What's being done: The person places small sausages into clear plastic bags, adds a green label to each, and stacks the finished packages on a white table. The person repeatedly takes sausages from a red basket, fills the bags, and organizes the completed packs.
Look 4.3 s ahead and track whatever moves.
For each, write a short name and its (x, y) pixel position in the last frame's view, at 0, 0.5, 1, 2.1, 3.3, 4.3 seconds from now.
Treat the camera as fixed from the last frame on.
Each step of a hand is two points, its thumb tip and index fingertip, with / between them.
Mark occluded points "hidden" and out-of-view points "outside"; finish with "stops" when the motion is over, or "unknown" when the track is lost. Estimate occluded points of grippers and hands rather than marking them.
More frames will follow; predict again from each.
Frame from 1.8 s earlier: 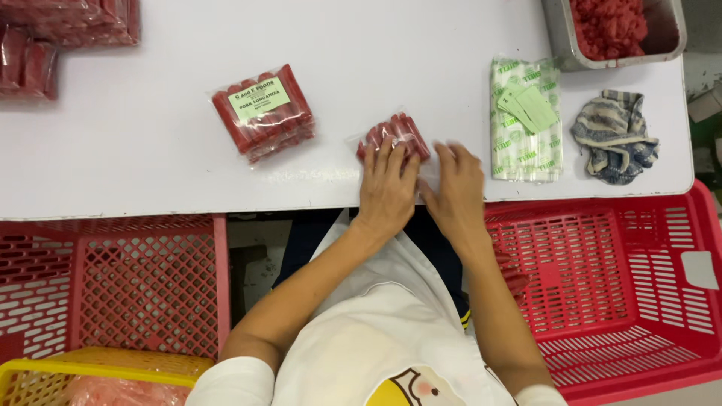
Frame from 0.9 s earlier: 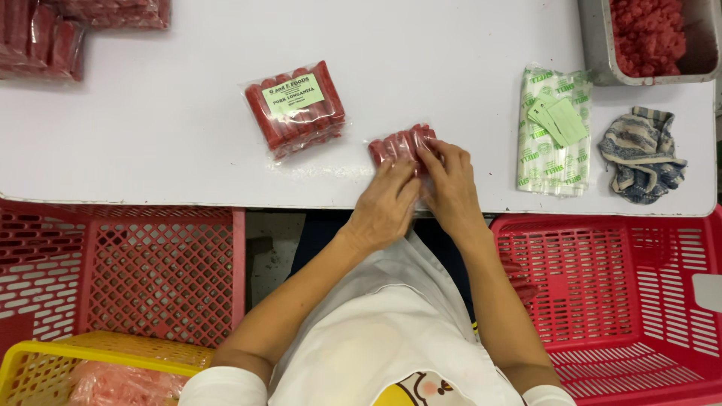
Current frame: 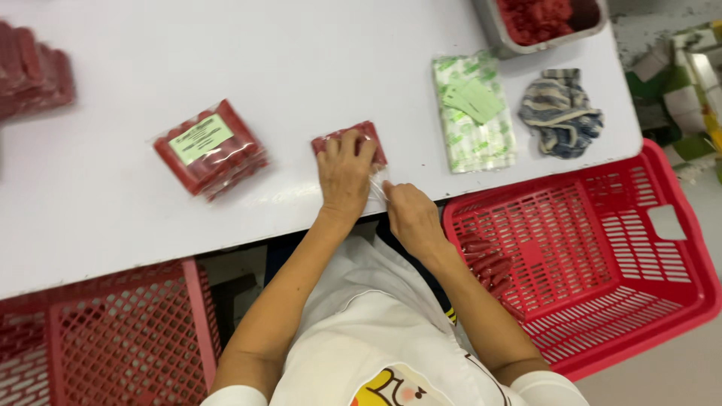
clear bag of sausages: (351, 150) (346, 160) (346, 158) (356, 172) (368, 175) (361, 175)
green paper label: hidden (468, 97) (475, 103) (366, 176) (364, 180) hidden
left hand: (370, 150)/(369, 148) (359, 201)/(367, 194) (359, 210)/(361, 208) (340, 191)/(340, 180) (367, 150)/(353, 134) (351, 172)/(345, 152)
right hand: (387, 195)/(389, 198) (477, 111)/(480, 105) (497, 106)/(500, 105) (368, 186)/(368, 185) (382, 148)/(403, 99) (367, 175)/(365, 168)

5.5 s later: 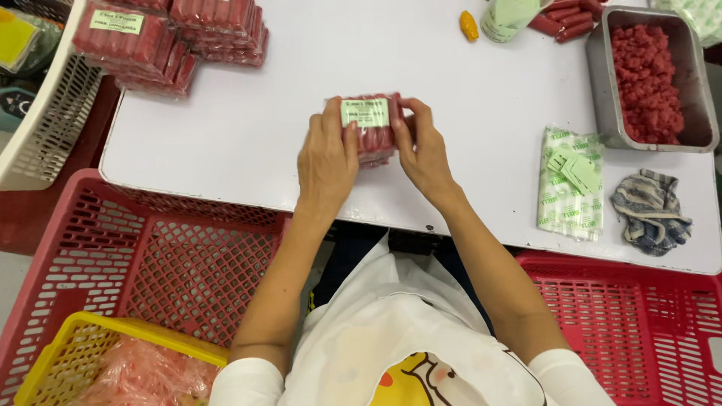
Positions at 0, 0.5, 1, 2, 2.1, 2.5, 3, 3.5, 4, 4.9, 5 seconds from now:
clear bag of sausages: (368, 120) (349, 113) (232, 75) (266, 71) stops
stack of labeled sausage packs: (369, 138) (365, 135) (264, 98) (234, 89) stops
green paper label: (364, 113) (354, 106) (246, 66) hidden hidden hidden hidden hidden hidden hidden hidden
left hand: (353, 124)/(337, 95) (329, 133)/(316, 125) (213, 91)/(209, 95) unknown
right hand: (396, 122)/(401, 102) (390, 104)/(378, 107) (268, 73)/(291, 79) (566, 147)/(548, 142) outside/(706, 189) outside outside outside outside (684, 221)/(678, 204) (698, 224)/(694, 209)

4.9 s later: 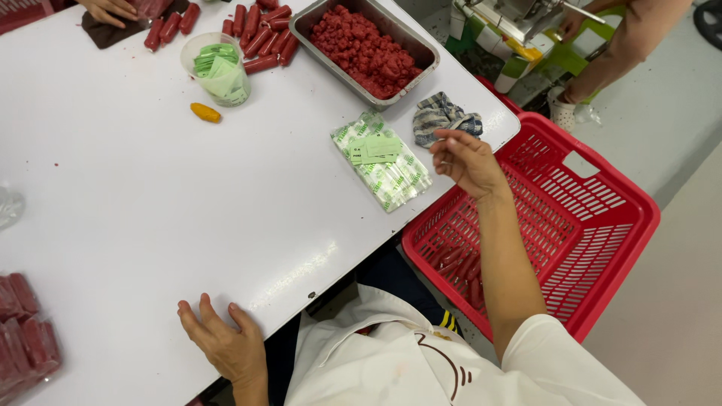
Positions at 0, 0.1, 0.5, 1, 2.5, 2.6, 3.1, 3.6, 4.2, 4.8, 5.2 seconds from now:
clear plastic bag: hidden hidden hidden hidden hidden hidden hidden hidden (458, 202) (394, 237) (306, 219)
left hand: (225, 308)/(202, 297) (224, 308)/(202, 298) (223, 311)/(203, 299) (221, 313)/(202, 300) (304, 274)/(303, 257) (354, 242)/(356, 228) (402, 185)/(398, 187) (409, 209)/(421, 191) (454, 231)/(438, 220) (378, 226)/(380, 224) (336, 232)/(331, 230)
right hand: (447, 146)/(435, 137) (457, 139)/(447, 130) (531, 97)/(527, 88) (643, 57)/(636, 33) (418, 185)/(416, 184) (423, 197)/(422, 194) (425, 199)/(414, 192) (420, 200)/(423, 200) (477, 214)/(487, 205) (403, 256)/(395, 251) (506, 257)/(506, 257)

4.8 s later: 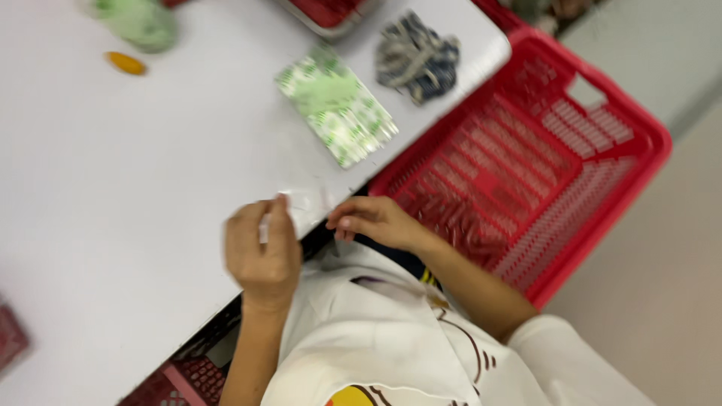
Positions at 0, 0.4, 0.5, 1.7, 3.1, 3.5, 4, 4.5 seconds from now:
clear plastic bag: (300, 209) (232, 185) (226, 185) (224, 179) (219, 178) (210, 191) (201, 173) (165, 177)
handful of red sausages: hidden hidden hidden (437, 174) (465, 181) (465, 183) (243, 199) (265, 192)
left hand: (278, 199)/(281, 196) (272, 193)/(266, 192) (268, 187)/(263, 188) (263, 185)/(261, 184) (264, 185)/(260, 184) (250, 191)/(250, 190) (200, 198)/(209, 192) (199, 205)/(199, 201)
right hand: (339, 217)/(331, 212) (481, 190)/(482, 190) (475, 197)/(476, 195) (428, 186)/(430, 160) (465, 193)/(468, 171) (461, 183)/(471, 170) (236, 200)/(238, 177) (257, 172)/(258, 166)

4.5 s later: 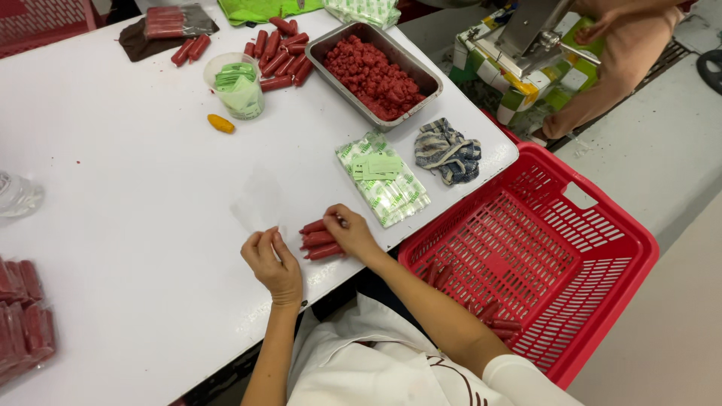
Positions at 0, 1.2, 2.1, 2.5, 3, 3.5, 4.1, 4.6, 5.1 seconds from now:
clear plastic bag: (259, 205) (250, 234) (295, 247) (308, 251) (307, 252) (317, 248) (320, 251) (320, 248) (311, 255)
handful of red sausages: (323, 238) (303, 242) (293, 248) (307, 250) (304, 251) (304, 246) (306, 249) (306, 245) (300, 253)
pair of red sausages: hidden hidden hidden hidden hidden hidden hidden (469, 319) (360, 262)
left hand: (277, 233)/(278, 230) (293, 243)/(295, 238) (332, 249)/(334, 243) (295, 265)/(285, 254) (290, 253)/(284, 252) (283, 247)/(278, 243) (278, 247)/(277, 245) (278, 247)/(278, 244) (287, 252)/(279, 242)
right hand: (321, 220)/(322, 215) (303, 249)/(306, 234) (314, 277)/(305, 263) (331, 254)/(329, 242) (316, 262)/(303, 255) (409, 262)/(400, 260) (441, 277)/(445, 270) (460, 324)/(471, 313) (365, 269)/(362, 255)

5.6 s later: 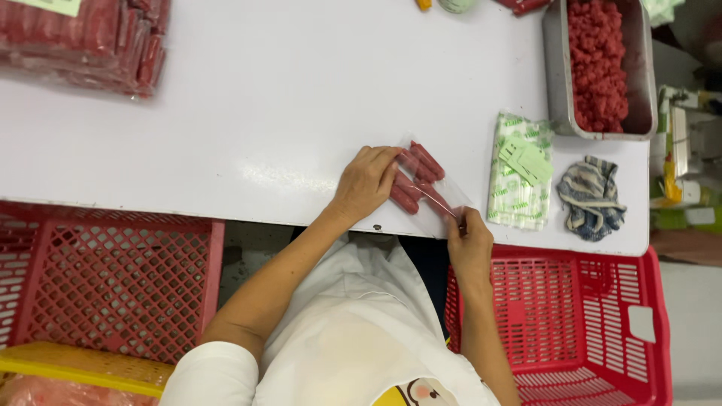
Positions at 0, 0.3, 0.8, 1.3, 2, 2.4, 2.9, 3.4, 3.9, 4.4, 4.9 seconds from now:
clear plastic bag: (423, 183) (406, 175) (399, 171) (411, 176) (398, 169) (404, 169) (414, 169) (416, 169) (407, 164) (411, 180) (416, 187)
handful of red sausages: (413, 175) (404, 169) (397, 161) (409, 165) (396, 160) (402, 162) (413, 162) (415, 160) (406, 157) (407, 173) (412, 183)
pair of red sausages: (438, 201) (411, 177) (410, 162) (422, 167) (406, 159) (412, 162) (421, 162) (424, 159) (415, 155) (415, 169) (419, 174)
green paper label: hidden hidden hidden hidden hidden hidden (530, 155) (555, 169) (418, 206) (420, 185) (419, 185)
left hand: (396, 165)/(401, 153) (396, 168)/(403, 147) (416, 194)/(424, 183) (424, 180)/(427, 173) (398, 206)/(406, 189) (407, 206)/(415, 192) (410, 206)/(418, 194) (418, 205)/(425, 192) (425, 215)/(425, 211) (415, 215)/(429, 209) (404, 196)/(402, 189)
right hand: (446, 218)/(453, 210) (407, 212)/(413, 213) (424, 193)/(430, 178) (430, 218)/(434, 208) (396, 199)/(404, 161) (433, 208)/(433, 171) (531, 171)/(533, 170) (569, 178)/(570, 178) (418, 213)/(419, 228) (427, 193)/(425, 214) (437, 219)/(437, 200)

